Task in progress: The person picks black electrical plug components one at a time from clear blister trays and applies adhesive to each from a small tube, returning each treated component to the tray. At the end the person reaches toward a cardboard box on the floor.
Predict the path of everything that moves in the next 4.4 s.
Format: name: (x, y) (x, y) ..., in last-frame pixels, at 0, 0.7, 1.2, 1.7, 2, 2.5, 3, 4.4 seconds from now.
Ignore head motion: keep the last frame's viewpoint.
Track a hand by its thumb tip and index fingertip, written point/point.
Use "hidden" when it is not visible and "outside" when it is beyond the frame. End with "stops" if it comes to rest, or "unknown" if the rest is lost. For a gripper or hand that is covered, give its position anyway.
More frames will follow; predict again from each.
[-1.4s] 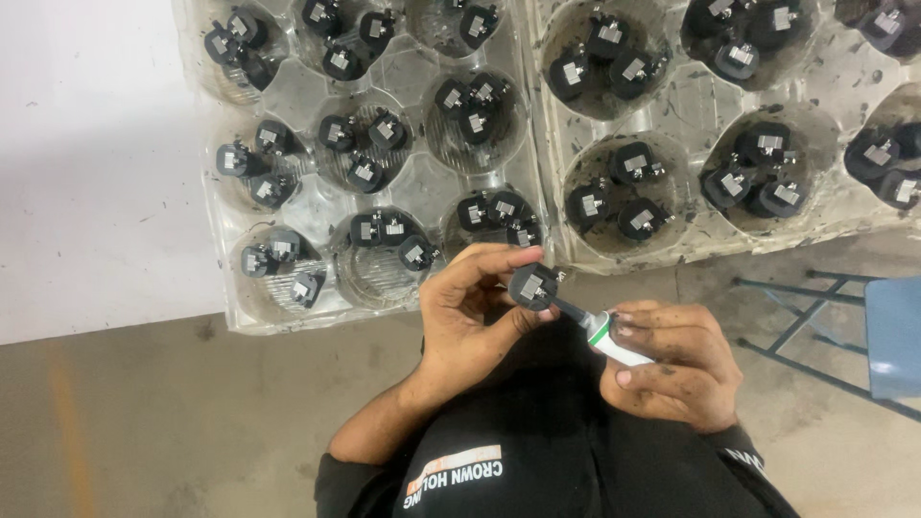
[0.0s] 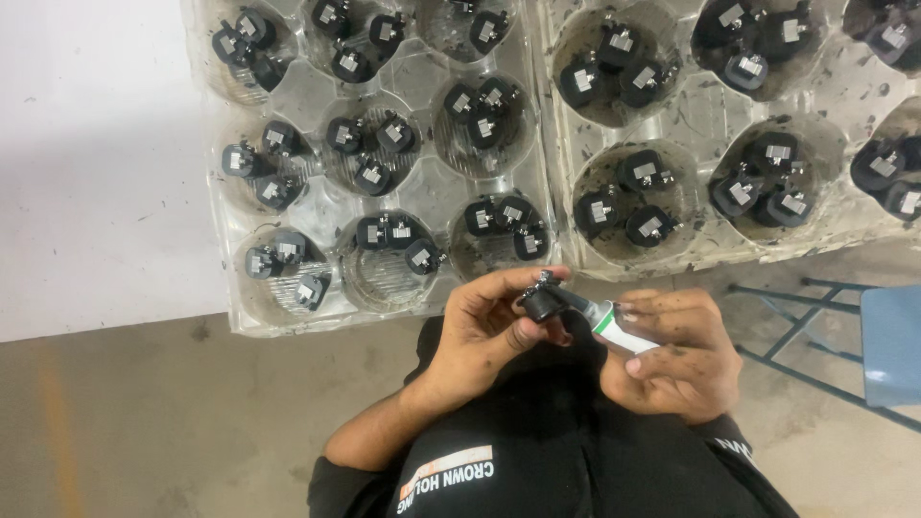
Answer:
white adhesive tube with green band: (614, 327) (691, 330) (686, 318) (660, 313) (663, 300) (511, 322) (429, 342) (403, 350)
black plug component: (541, 299) (405, 30) (448, 32) stops
black plug component: hidden outside outside outside (458, 12) (367, 294) (348, 306) (352, 320)
left hand: (534, 326)/(550, 276) (420, 62)/(395, 5) (448, 35)/(401, 8) outside (446, 51)/(429, 3) (379, 312)/(353, 273) (349, 319)/(331, 275) (336, 344)/(355, 286)
right hand: (605, 346)/(640, 359) (678, 340)/(740, 357) (670, 314)/(727, 334) (643, 312)/(696, 328) (637, 299)/(690, 321) (504, 324)/(543, 340) (431, 354)/(441, 367) (399, 363)/(421, 372)

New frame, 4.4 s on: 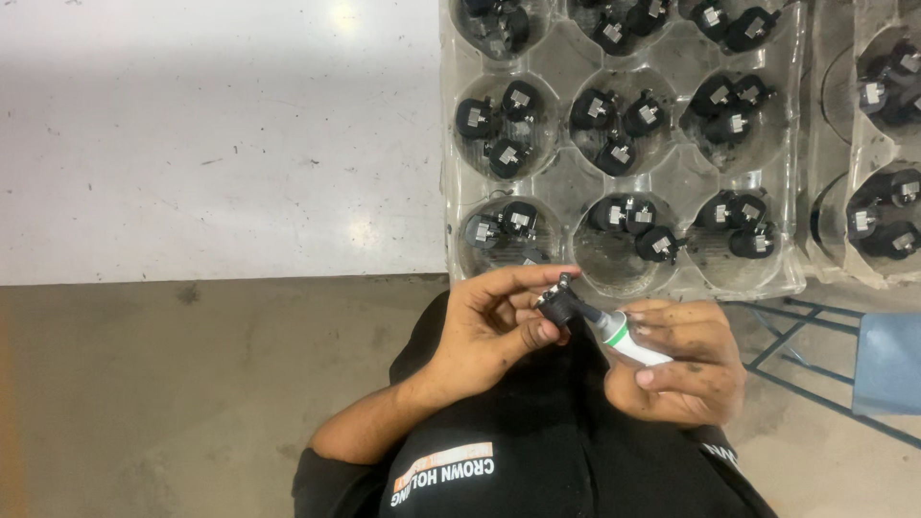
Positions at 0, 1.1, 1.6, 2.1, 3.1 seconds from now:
white adhesive tube with green band: (623, 340) (763, 363) (742, 389) (815, 427) outside
black plug component: (558, 304) (575, 174) hidden hidden hidden
left hand: (556, 328)/(569, 269) (575, 206)/(582, 145) unknown
right hand: (615, 352)/(652, 363) (744, 362)/(784, 393) (729, 385)/(762, 419) (805, 421)/(832, 456) outside

